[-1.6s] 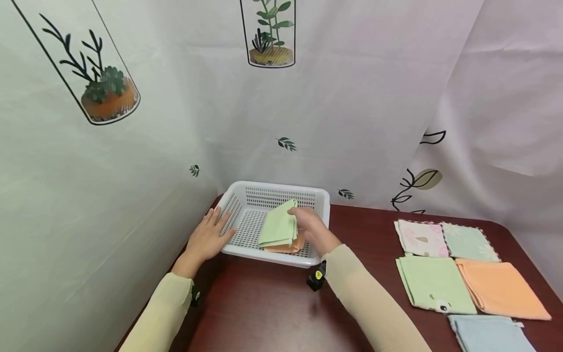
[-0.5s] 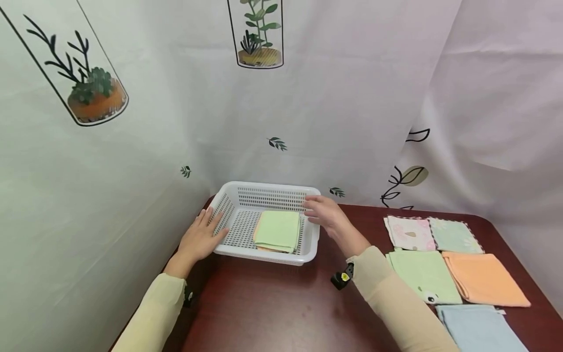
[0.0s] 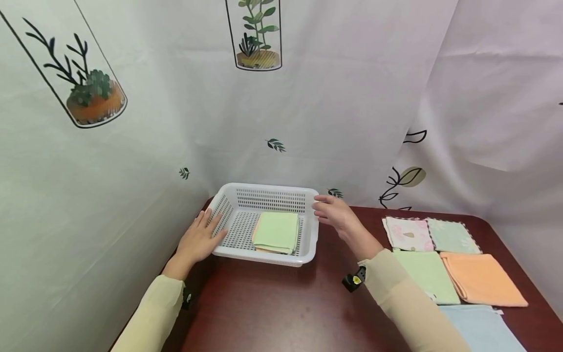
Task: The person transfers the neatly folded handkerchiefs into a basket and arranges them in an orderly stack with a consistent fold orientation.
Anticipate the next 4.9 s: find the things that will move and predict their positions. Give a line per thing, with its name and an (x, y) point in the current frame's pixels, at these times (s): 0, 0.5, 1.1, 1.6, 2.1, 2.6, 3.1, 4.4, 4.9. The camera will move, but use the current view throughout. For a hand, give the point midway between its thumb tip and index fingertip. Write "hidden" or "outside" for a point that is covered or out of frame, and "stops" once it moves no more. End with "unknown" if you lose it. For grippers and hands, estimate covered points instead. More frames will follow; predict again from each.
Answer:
right hand: (310, 202) (318, 204) (335, 209) (349, 215) (359, 219) (376, 223) (389, 227) (415, 241) (423, 247)

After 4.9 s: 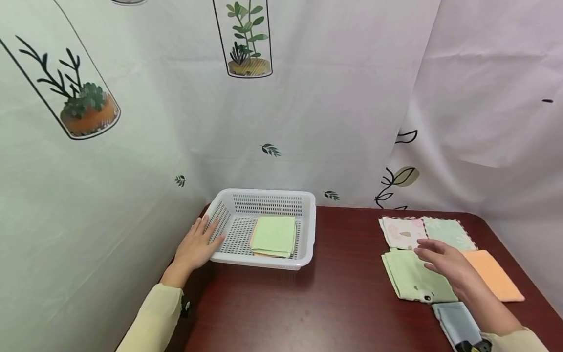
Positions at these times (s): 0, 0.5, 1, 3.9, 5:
light green handkerchief with panda patch: (417, 277) (417, 277) (417, 277) (415, 273) (419, 263)
right hand: (418, 245) (427, 250) (434, 253) (427, 255) (427, 244)

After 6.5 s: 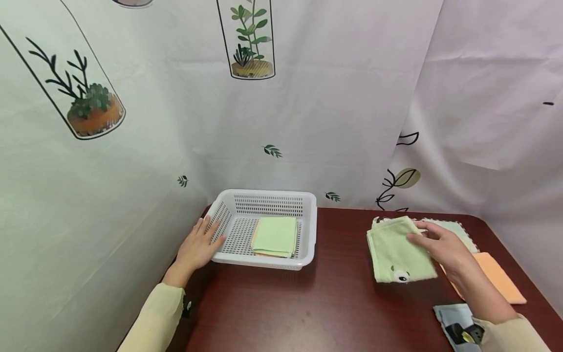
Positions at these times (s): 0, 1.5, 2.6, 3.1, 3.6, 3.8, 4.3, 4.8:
light green handkerchief with panda patch: (400, 250) (382, 240) (371, 235) (362, 231) (355, 228) (352, 226) (346, 223) (340, 220)
right hand: (409, 233) (388, 222) (378, 216) (369, 213) (360, 211) (358, 209) (354, 206) (348, 202)

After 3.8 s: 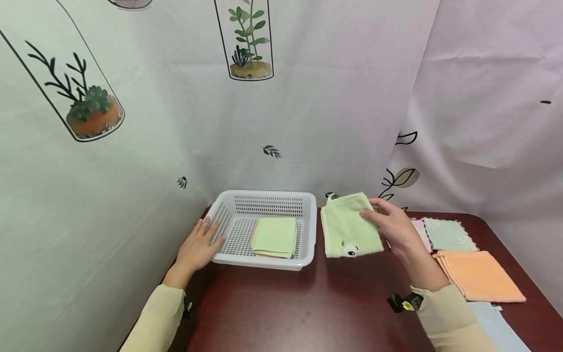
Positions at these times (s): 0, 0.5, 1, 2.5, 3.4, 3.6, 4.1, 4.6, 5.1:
light green handkerchief with panda patch: (351, 226) (346, 222) (340, 219) (316, 212) (300, 215) (299, 216) (292, 217) (286, 216) (278, 218)
right hand: (357, 209) (353, 205) (347, 202) (327, 198) (312, 202) (309, 203) (302, 205) (296, 203) (286, 205)

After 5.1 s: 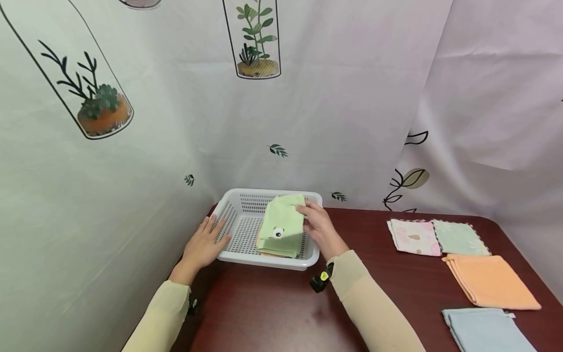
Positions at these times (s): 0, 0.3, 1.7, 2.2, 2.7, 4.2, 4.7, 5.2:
light green handkerchief with panda patch: (283, 217) (281, 218) (273, 228) (272, 229) (279, 235) stops
right hand: (292, 204) (290, 204) (281, 216) (285, 213) (296, 203) (323, 198) (334, 199) (343, 199)

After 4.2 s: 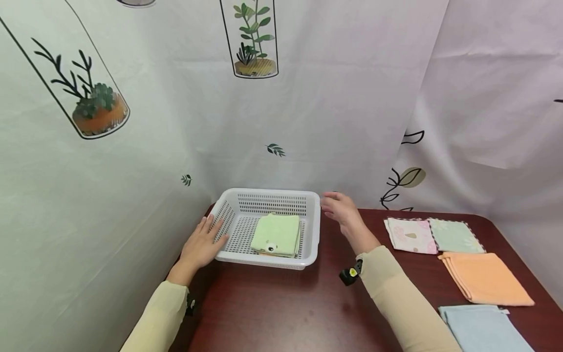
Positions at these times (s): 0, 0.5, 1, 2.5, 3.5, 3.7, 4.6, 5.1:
right hand: (320, 198) (332, 198) (341, 198) (378, 202) (399, 209) (404, 210) (425, 219) (432, 223)

